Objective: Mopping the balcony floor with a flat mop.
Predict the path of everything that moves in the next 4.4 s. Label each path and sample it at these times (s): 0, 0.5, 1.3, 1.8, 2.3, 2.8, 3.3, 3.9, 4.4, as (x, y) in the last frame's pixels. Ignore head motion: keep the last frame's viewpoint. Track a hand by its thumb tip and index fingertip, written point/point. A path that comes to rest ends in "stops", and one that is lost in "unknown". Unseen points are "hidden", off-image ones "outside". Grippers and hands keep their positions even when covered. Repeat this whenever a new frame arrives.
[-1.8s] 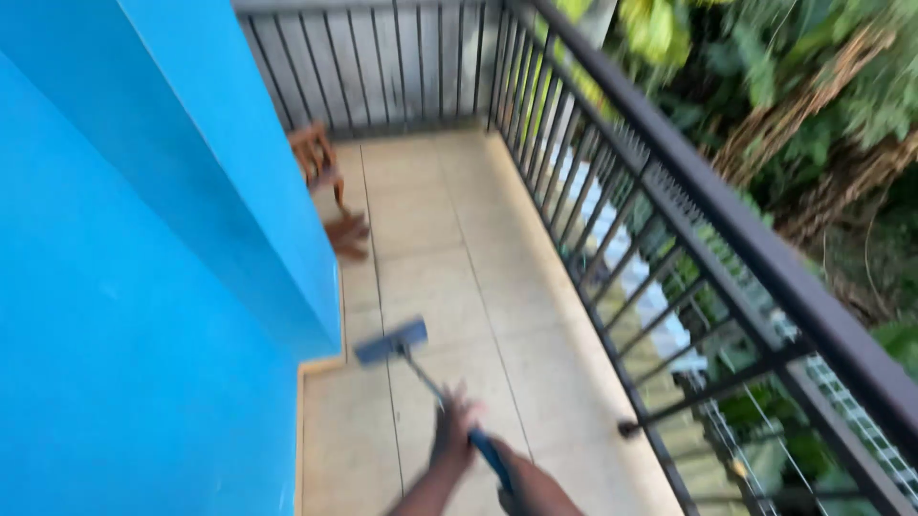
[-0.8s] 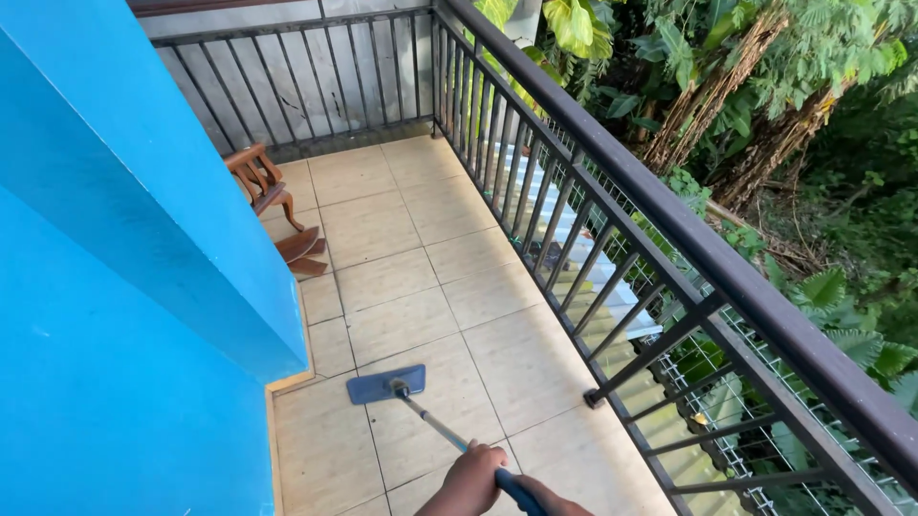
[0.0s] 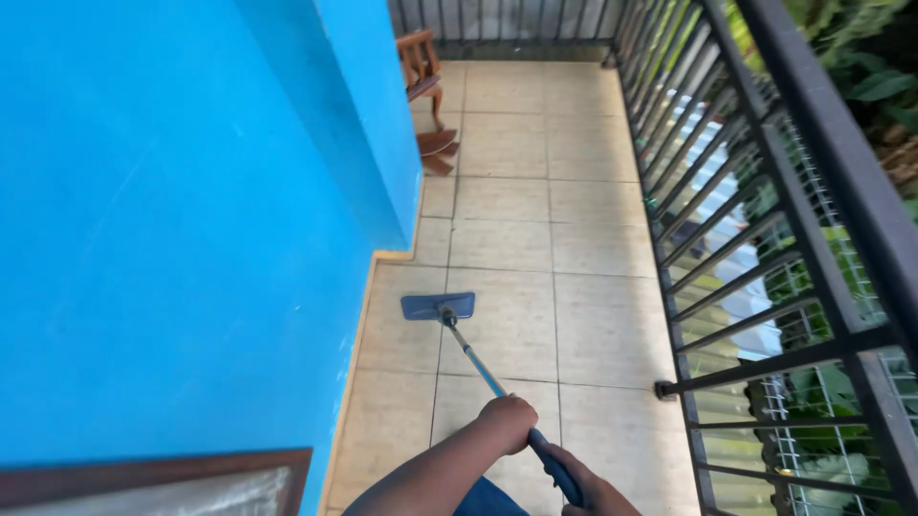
blue flat mop: (470, 354) (447, 334) (438, 329) (459, 383) (450, 376) (573, 410) (576, 352) (583, 386) (600, 447)
left hand: (520, 430)/(521, 436) (482, 400)/(489, 402) (466, 418)/(468, 424) (522, 479)/(529, 480) (513, 443)/(512, 433) outside (615, 428)/(618, 432) (614, 478)/(617, 487) outside
right hand: (575, 511)/(544, 443) (510, 466)/(488, 405) (473, 489)/(470, 423) outside/(494, 446) outside/(510, 464) outside (644, 496)/(639, 442) outside/(624, 501) outside

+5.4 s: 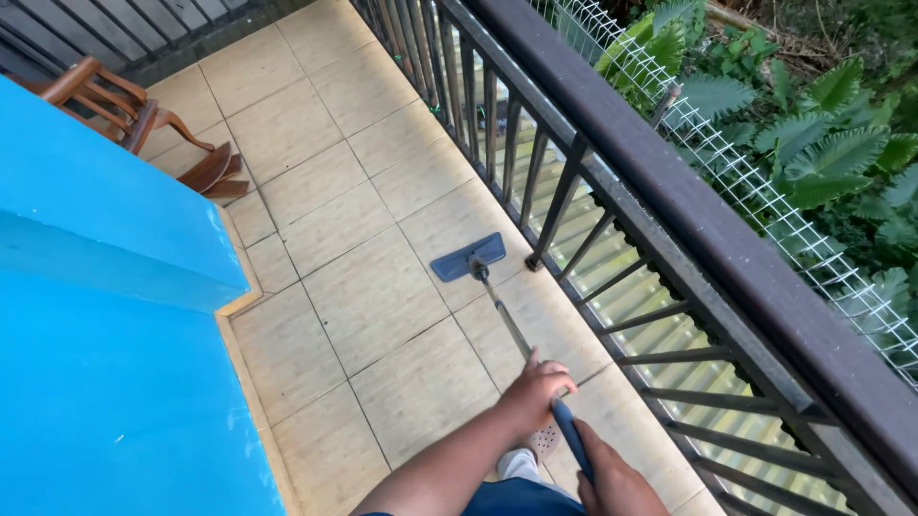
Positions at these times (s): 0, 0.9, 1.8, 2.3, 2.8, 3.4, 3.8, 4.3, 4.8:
blue flat mop: (503, 311) (496, 221) (513, 230) (513, 242) (526, 322) (560, 377) (590, 372) (599, 379) (548, 394)
left hand: (550, 407)/(573, 396) (512, 312)/(529, 307) (551, 318)/(568, 311) (553, 319)/(559, 325) (579, 396)/(590, 402) (606, 456)/(631, 465) (631, 466)/(640, 478) (640, 485)/(644, 486) (617, 495)/(612, 493)
right hand: (584, 481)/(578, 419) (534, 363)/(528, 316) (573, 375)/(574, 328) (571, 366)/(562, 316) (630, 480)/(607, 418) outside/(647, 486) outside/(679, 510) outside outside

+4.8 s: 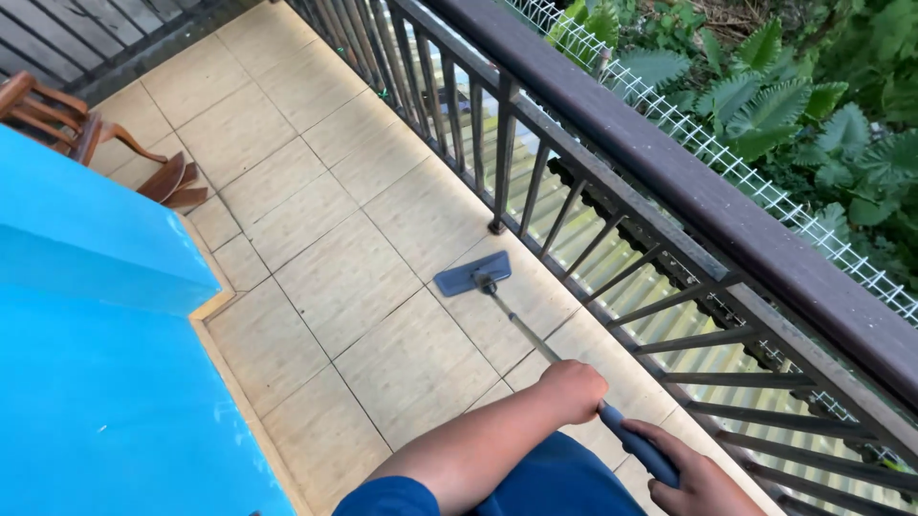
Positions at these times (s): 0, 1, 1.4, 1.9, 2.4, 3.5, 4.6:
blue flat mop: (518, 321) (406, 419) (352, 402) (321, 487) (280, 478) (386, 502) (502, 443)
left hand: (591, 403)/(586, 404) (502, 480)/(513, 480) (440, 440)/(448, 430) (429, 503)/(432, 506) (377, 515)/(383, 506) outside outside
right hand: (664, 488)/(624, 422) outside/(531, 493) outside/(439, 471) outside outside outside outside

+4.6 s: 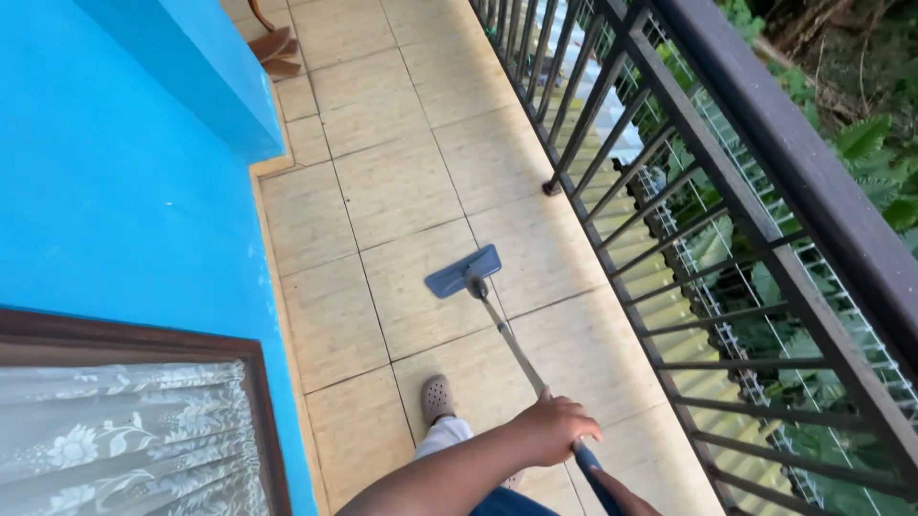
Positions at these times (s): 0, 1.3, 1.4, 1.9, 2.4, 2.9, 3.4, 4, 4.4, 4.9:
blue flat mop: (506, 333) (520, 265) (524, 249) (580, 279) (588, 247) (563, 323) (504, 278) (474, 367) (390, 321) (398, 405)
left hand: (577, 443)/(596, 442) (546, 360)/(569, 361) (547, 339)/(553, 337) (633, 368)/(653, 366) (598, 334)/(611, 332) (648, 416)/(638, 411) (551, 339)/(561, 338) (573, 447)/(572, 440) (437, 378)/(451, 376) (482, 480)/(496, 473)
right hand: (596, 513)/(588, 467) (562, 426)/(563, 379) (553, 389)/(560, 355) (673, 450)/(662, 387) (633, 393)/(629, 342) (698, 494)/(676, 432) (588, 391)/(587, 350) (625, 502)/(618, 452) (465, 441)/(453, 397) outside/(505, 486)

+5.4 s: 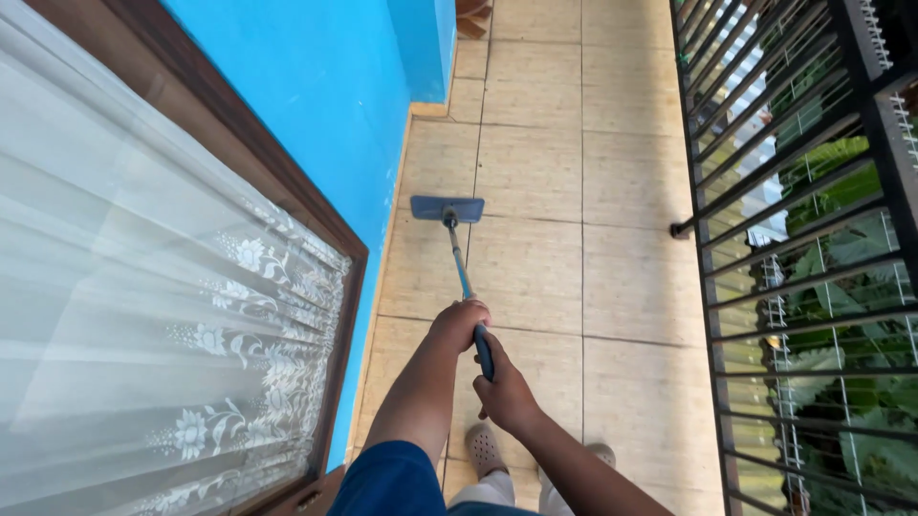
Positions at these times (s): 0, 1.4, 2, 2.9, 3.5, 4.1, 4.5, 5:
blue flat mop: (458, 255) (464, 346) (502, 393) (589, 417) (650, 417) (684, 395) (716, 381) (725, 344)
left hand: (475, 331)/(488, 331) (524, 436)/(542, 430) (565, 500)/(565, 492) outside outside (681, 503)/(699, 485) (688, 488)/(696, 482) (683, 427)/(690, 424)
right hand: (482, 381)/(485, 329) outside/(539, 455) outside outside outside outside outside/(707, 502) (700, 480)/(719, 428)

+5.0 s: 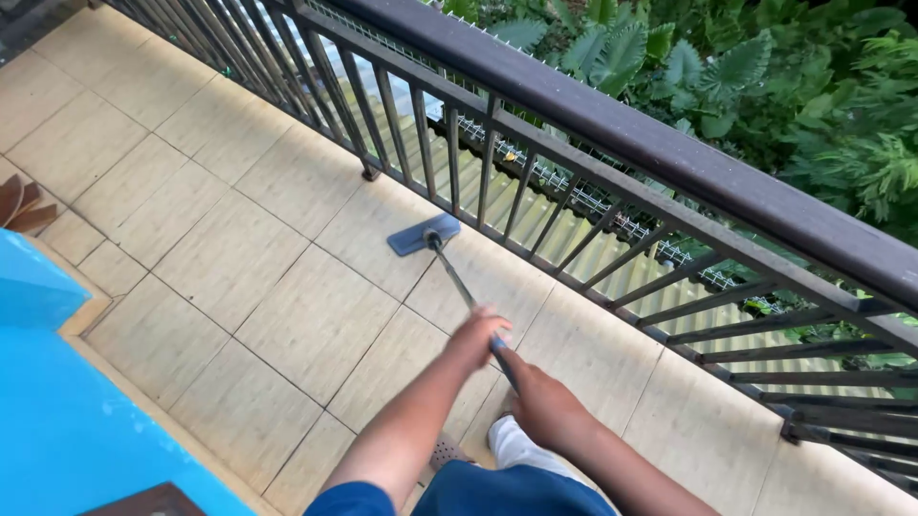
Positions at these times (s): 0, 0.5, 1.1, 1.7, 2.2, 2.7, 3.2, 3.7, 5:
blue flat mop: (452, 272) (485, 266) (453, 334) (372, 285) (416, 347) (370, 301) (412, 336) (339, 334) (389, 453)
left hand: (507, 339)/(510, 329) (510, 351)/(524, 336) (534, 403)/(535, 405) (443, 335)/(451, 324) (510, 418)/(528, 386) (455, 346)/(455, 333) (514, 382)/(521, 381) (430, 364)/(438, 351) (508, 456)/(510, 433)
right hand: (521, 400)/(496, 346) (545, 417)/(534, 362) (591, 473)/(572, 413) (463, 398)/(459, 352) (559, 464)/(546, 412) (483, 395)/(457, 360) (550, 365)/(550, 379) (461, 399)/(435, 365) (582, 487)/(515, 454)

